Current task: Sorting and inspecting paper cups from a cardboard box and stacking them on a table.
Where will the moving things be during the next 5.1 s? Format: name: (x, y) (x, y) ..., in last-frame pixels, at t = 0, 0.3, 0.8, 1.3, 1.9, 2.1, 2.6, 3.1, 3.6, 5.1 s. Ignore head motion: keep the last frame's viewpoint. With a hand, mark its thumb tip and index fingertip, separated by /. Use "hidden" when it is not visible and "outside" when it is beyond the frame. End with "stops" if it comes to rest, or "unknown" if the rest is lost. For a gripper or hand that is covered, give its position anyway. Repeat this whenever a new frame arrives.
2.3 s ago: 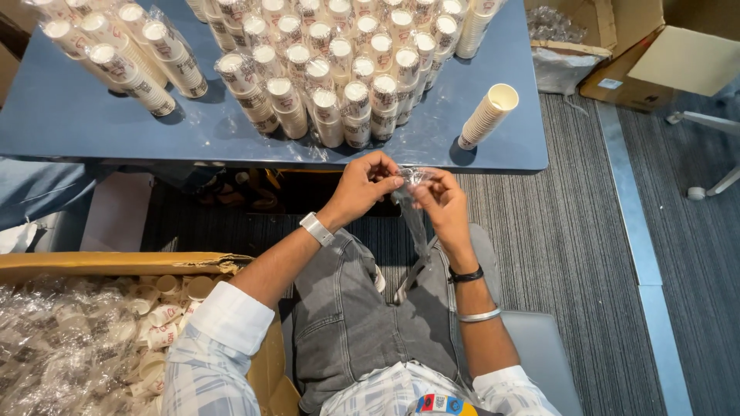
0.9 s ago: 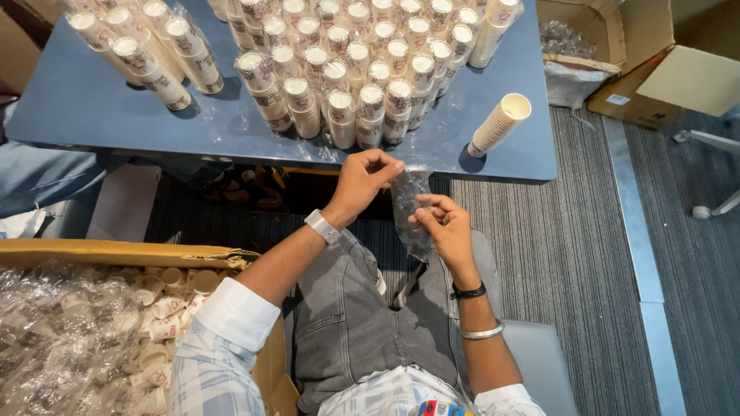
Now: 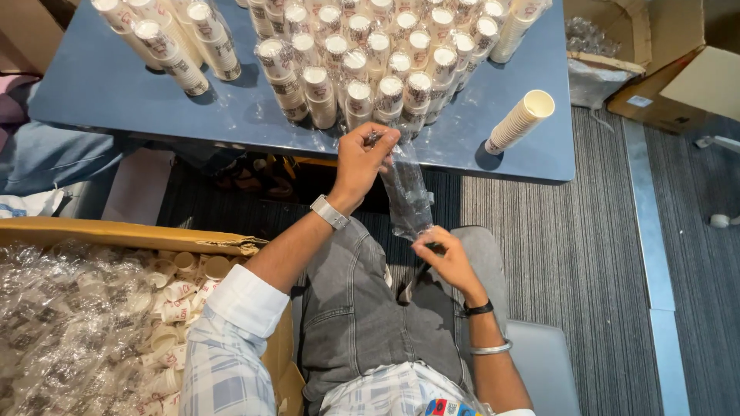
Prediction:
clear plastic sleeve: (406, 192) (413, 199) (451, 169) (447, 169) (445, 158) (446, 145) (446, 132) (466, 150) (453, 129) (456, 147)
tall stack of paper cups: (518, 122) (518, 122) (518, 122) (518, 122) (518, 122) (511, 123) (469, 178) (446, 218) (491, 226) (473, 221)
left hand: (395, 135)/(396, 138) (415, 154)/(414, 153) (447, 215)/(436, 183) (440, 206)/(437, 200) (423, 172)/(417, 170) (420, 171)/(414, 170) (412, 155)/(413, 163) (415, 169)/(417, 173) (400, 143)/(403, 144) (453, 206)/(448, 201)
right hand: (413, 254)/(413, 251) (419, 235)/(417, 208) (444, 216)/(441, 216) (467, 199)/(442, 205) (552, 141)/(551, 128) (553, 91)/(526, 89) (481, 178)/(456, 159) (462, 237)/(442, 191) (527, 242)/(493, 203) (480, 240)/(477, 199)

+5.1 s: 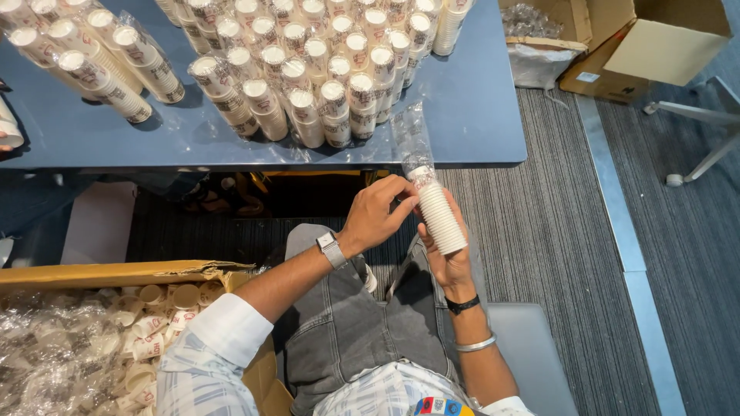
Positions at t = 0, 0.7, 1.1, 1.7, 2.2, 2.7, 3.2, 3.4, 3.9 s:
clear plastic sleeve: (412, 141) (414, 163) (425, 173) (426, 216) (424, 214) (418, 201) (406, 225) (401, 237) (429, 185)
tall stack of paper cups: (437, 211) (422, 183) (425, 173) (421, 215) (424, 214) (418, 204) (406, 225) (401, 237) (429, 185)
left hand: (415, 199)/(411, 195) (425, 231)/(424, 222) (417, 249)/(426, 236) (413, 233)/(417, 168) (414, 230)/(409, 200) (416, 224)/(410, 193) (417, 224)/(413, 200) (418, 228)/(414, 203) (393, 172)/(406, 191)
right hand: (448, 229)/(443, 189) (419, 216)/(430, 198) (427, 204)/(431, 206) (459, 210)/(456, 209) (453, 203)/(456, 194) (412, 218)/(425, 198) (417, 207)/(422, 203) (419, 206)/(418, 209) (406, 198)/(422, 172)

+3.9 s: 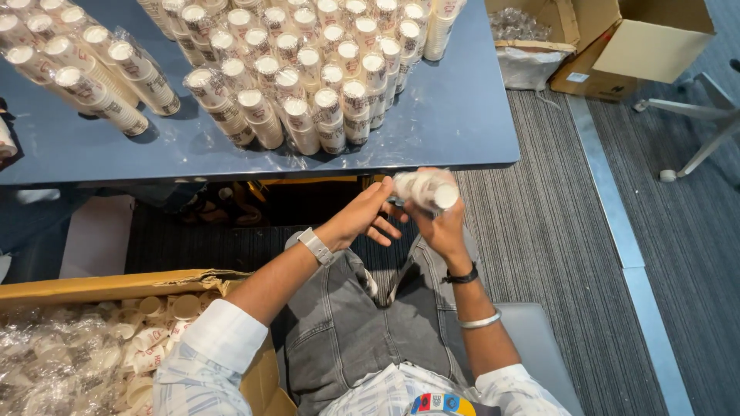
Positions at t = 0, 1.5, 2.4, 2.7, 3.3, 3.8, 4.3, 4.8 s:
handful of paper cups: hidden hidden hidden hidden hidden hidden (121, 389) (78, 364)
left hand: (389, 178)/(403, 197) (320, 212)/(320, 200) (128, 394)/(109, 388) (135, 408)/(108, 379) (163, 391)/(133, 363) (172, 384)/(117, 377) (138, 383)/(130, 372) (38, 346)/(90, 302)
right hand: (402, 204)/(418, 179) (428, 97)/(437, 77) (384, 156)/(385, 137) (385, 161)/(385, 141) (389, 159)/(390, 140) (393, 162)/(393, 144) stops

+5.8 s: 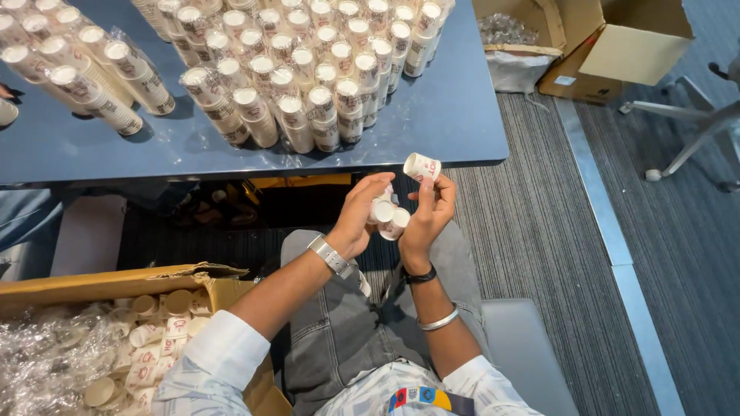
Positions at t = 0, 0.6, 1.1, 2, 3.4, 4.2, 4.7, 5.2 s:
handful of paper cups: (387, 214) (371, 209) (373, 206) (363, 201) (354, 202) (353, 201) (370, 197) (377, 197)
white paper cup with red print: (422, 168) (438, 140) (432, 142) stops
white paper cup with red print: hidden hidden (390, 222) (456, 133) hidden hidden hidden hidden
white paper cup with red print: hidden hidden hidden hidden (388, 205) (431, 137) hidden hidden
left hand: (384, 182)/(393, 178) (368, 174)/(374, 165) (375, 181)/(377, 170) (361, 176)/(364, 168) (348, 176)/(349, 176) (345, 177)/(347, 179) (350, 175)/(357, 172) (388, 197)/(385, 185)
right hand: (429, 180)/(426, 175) (444, 157)/(446, 140) (402, 211)/(384, 202) (463, 141)/(463, 131) (378, 225)/(386, 204) (414, 165)/(429, 124) (364, 227)/(370, 208) (401, 200)/(399, 189)

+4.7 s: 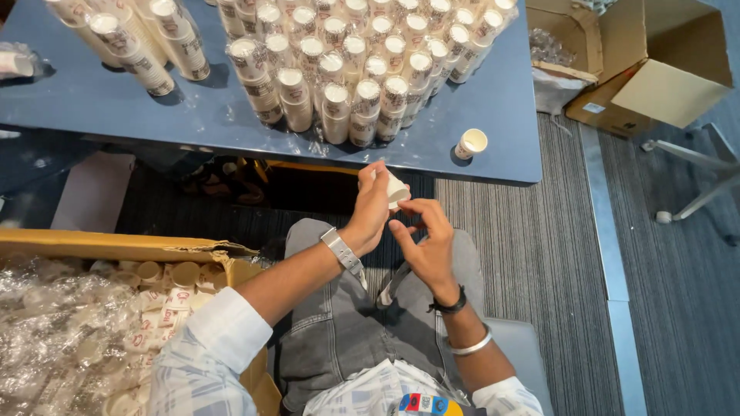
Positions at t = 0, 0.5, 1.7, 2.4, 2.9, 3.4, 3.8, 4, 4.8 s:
white paper cup with red print: hidden hidden hidden hidden (494, 131) (473, 140) hidden hidden hidden
left hand: (381, 167)/(385, 165) (419, 195)/(416, 183) (414, 191)/(407, 179) (414, 185)/(409, 178) (414, 184)/(410, 178) (413, 185)/(408, 180) (408, 178)/(405, 174) stops
right hand: (392, 222)/(401, 204) (431, 201)/(431, 188) (467, 147)/(488, 121) (420, 199)/(422, 192) (495, 145)/(500, 138) (452, 160)/(476, 125) (426, 199)/(427, 180) (422, 198)/(421, 190) (491, 152)/(496, 144)

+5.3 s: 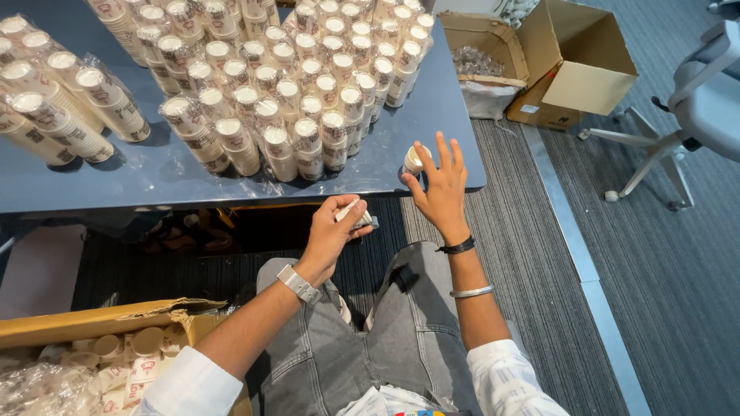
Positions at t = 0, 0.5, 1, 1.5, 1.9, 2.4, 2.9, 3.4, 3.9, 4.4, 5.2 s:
handful of paper cups: hidden hidden hidden hidden hidden hidden hidden hidden hidden (140, 360) (87, 399)
left hand: (360, 202)/(359, 201) (358, 201)/(361, 199) (357, 199)/(361, 198) (359, 199)/(363, 200) (358, 198)/(362, 196) (350, 195)/(351, 191) (353, 195)/(355, 198) (345, 196)/(351, 197) (93, 363)/(84, 363) (173, 365)/(124, 351) (81, 386)/(91, 385)
right hand: (403, 177)/(415, 145) (366, 218)/(366, 211) (431, 161)/(434, 152) (404, 172)/(417, 141) (378, 213)/(379, 196) (429, 163)/(432, 156) (409, 171)/(427, 136) (395, 207)/(403, 194) (340, 277)/(340, 268) (341, 279)/(342, 272) (348, 281)/(348, 272)

